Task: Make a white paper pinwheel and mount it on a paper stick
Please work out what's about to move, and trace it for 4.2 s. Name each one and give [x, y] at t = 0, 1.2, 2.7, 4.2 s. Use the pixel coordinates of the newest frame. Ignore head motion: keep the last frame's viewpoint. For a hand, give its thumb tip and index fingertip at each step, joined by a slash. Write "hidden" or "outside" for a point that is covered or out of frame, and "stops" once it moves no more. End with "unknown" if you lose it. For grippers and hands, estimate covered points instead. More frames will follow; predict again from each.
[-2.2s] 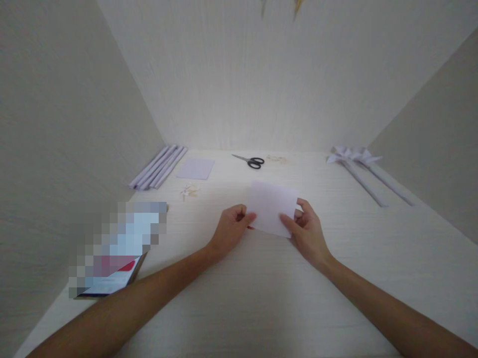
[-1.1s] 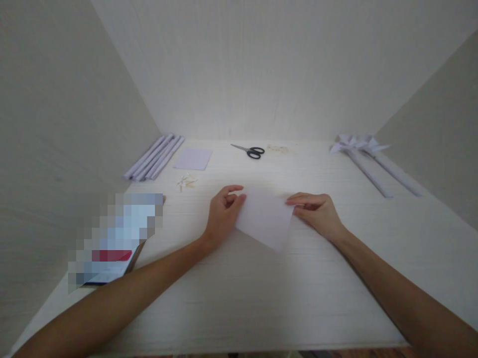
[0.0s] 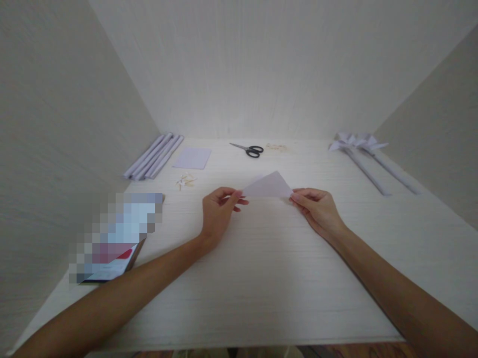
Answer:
white square paper sheet: [269, 188] [267, 200] [267, 233] [270, 250]
left hand: [243, 189]/[241, 194] [258, 202]/[253, 207] [269, 229]/[265, 233] [278, 232]/[278, 234]
right hand: [291, 195]/[294, 194] [275, 205]/[277, 203] [279, 201]/[275, 203] [269, 212]/[271, 216]

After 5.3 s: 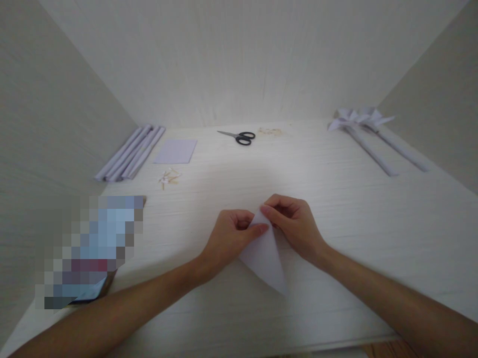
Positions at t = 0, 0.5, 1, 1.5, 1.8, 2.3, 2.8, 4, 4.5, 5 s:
white square paper sheet: [265, 252] [264, 255] [264, 255] [265, 251] [264, 251] [265, 252] [246, 213] [261, 199] stops
left hand: [270, 225]/[262, 234] [272, 230]/[269, 233] [270, 231]/[270, 235] [269, 226]/[266, 233] [269, 225]/[266, 233] [270, 225]/[264, 235] [244, 193]/[245, 192] [226, 186]/[231, 186] stops
right hand: [260, 208]/[264, 216] [264, 205]/[264, 209] [265, 206]/[270, 212] [265, 201]/[262, 209] [263, 206]/[264, 211] [263, 207]/[264, 210] [257, 214]/[261, 212] [289, 191]/[292, 177] [291, 189]/[296, 182] [293, 189]/[298, 186]

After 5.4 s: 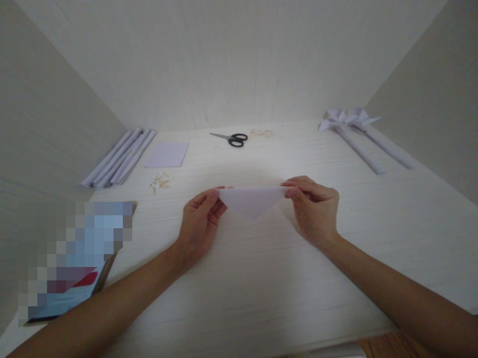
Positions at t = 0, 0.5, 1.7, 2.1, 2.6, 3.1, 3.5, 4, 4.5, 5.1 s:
right hand: [284, 188]/[289, 187] [285, 186]/[287, 186] [277, 184]/[277, 182] [282, 180]/[279, 180] [279, 181]/[276, 181] [280, 181]/[281, 182] [280, 182]/[281, 182] [280, 182]/[280, 182] [282, 182]/[281, 182] [282, 180]/[283, 192]

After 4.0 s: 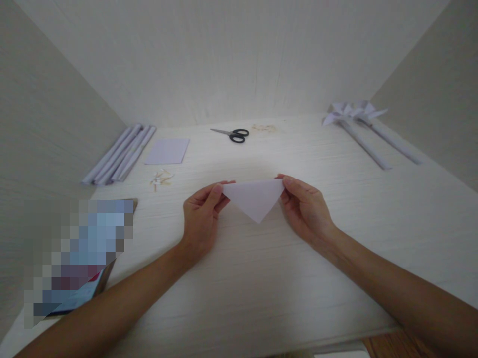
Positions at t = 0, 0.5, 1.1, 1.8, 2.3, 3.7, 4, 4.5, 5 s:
white square paper sheet: [255, 197] [256, 196] [254, 196] [251, 198] [256, 197] [268, 224] [264, 229] [273, 218] [268, 228]
left hand: [222, 185]/[227, 184] [222, 185]/[228, 185] [222, 182]/[224, 194] [221, 181]/[223, 189] [224, 184]/[223, 195] [253, 210]/[242, 223] [258, 211]/[242, 226] [257, 213]/[241, 226] [253, 205]/[248, 220]
right hand: [283, 178]/[283, 178] [286, 178]/[284, 179] [285, 176]/[286, 188] [282, 178]/[288, 190] [287, 175]/[286, 185] [275, 189]/[284, 201] [268, 194]/[276, 205] [283, 182]/[288, 192] [269, 194]/[275, 203]

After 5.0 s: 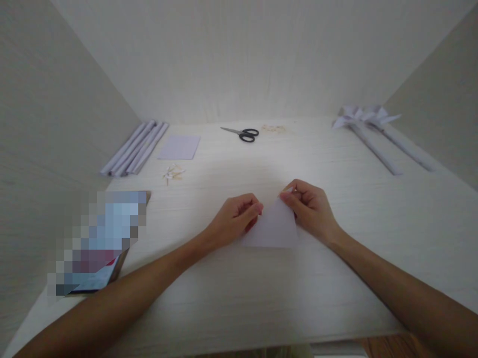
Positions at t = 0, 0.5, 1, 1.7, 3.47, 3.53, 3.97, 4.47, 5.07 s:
white square paper sheet: [276, 226] [268, 227] [270, 231] [268, 236] [323, 194] [309, 207] [280, 224] [308, 206] [279, 214]
left hand: [263, 203]/[257, 217] [265, 207]/[259, 221] [270, 210]/[260, 219] [268, 212]/[258, 222] [259, 209]/[256, 220] [259, 206]/[257, 218] [266, 213]/[258, 226] [253, 199]/[252, 215] [268, 214]/[256, 231]
right hand: [280, 193]/[284, 201] [265, 205]/[272, 211] [276, 194]/[281, 206] [268, 204]/[280, 221] [319, 161]/[324, 176] [308, 168]/[315, 183] [286, 183]/[298, 201] [307, 165]/[314, 182] [268, 203]/[268, 205]

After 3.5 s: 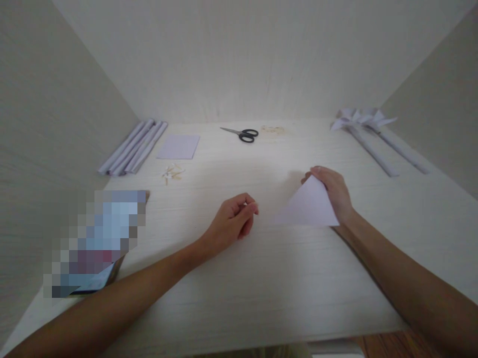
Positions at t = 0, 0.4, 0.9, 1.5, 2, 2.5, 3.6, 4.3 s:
white square paper sheet: [308, 206] [280, 223] [307, 205] [279, 213] [283, 211] [283, 214] [276, 229] [310, 188]
left hand: [259, 205]/[257, 217] [267, 212]/[258, 225] [254, 198]/[252, 214] [269, 214]/[256, 230] [269, 210]/[256, 225] [266, 212]/[252, 229] [262, 201]/[260, 219] [256, 207]/[243, 222]
right hand: [308, 168]/[314, 183] [286, 183]/[298, 200] [307, 165]/[314, 182] [268, 202]/[268, 204] [289, 175]/[289, 184] [295, 181]/[287, 195] [276, 190]/[287, 208] [318, 156]/[321, 177]

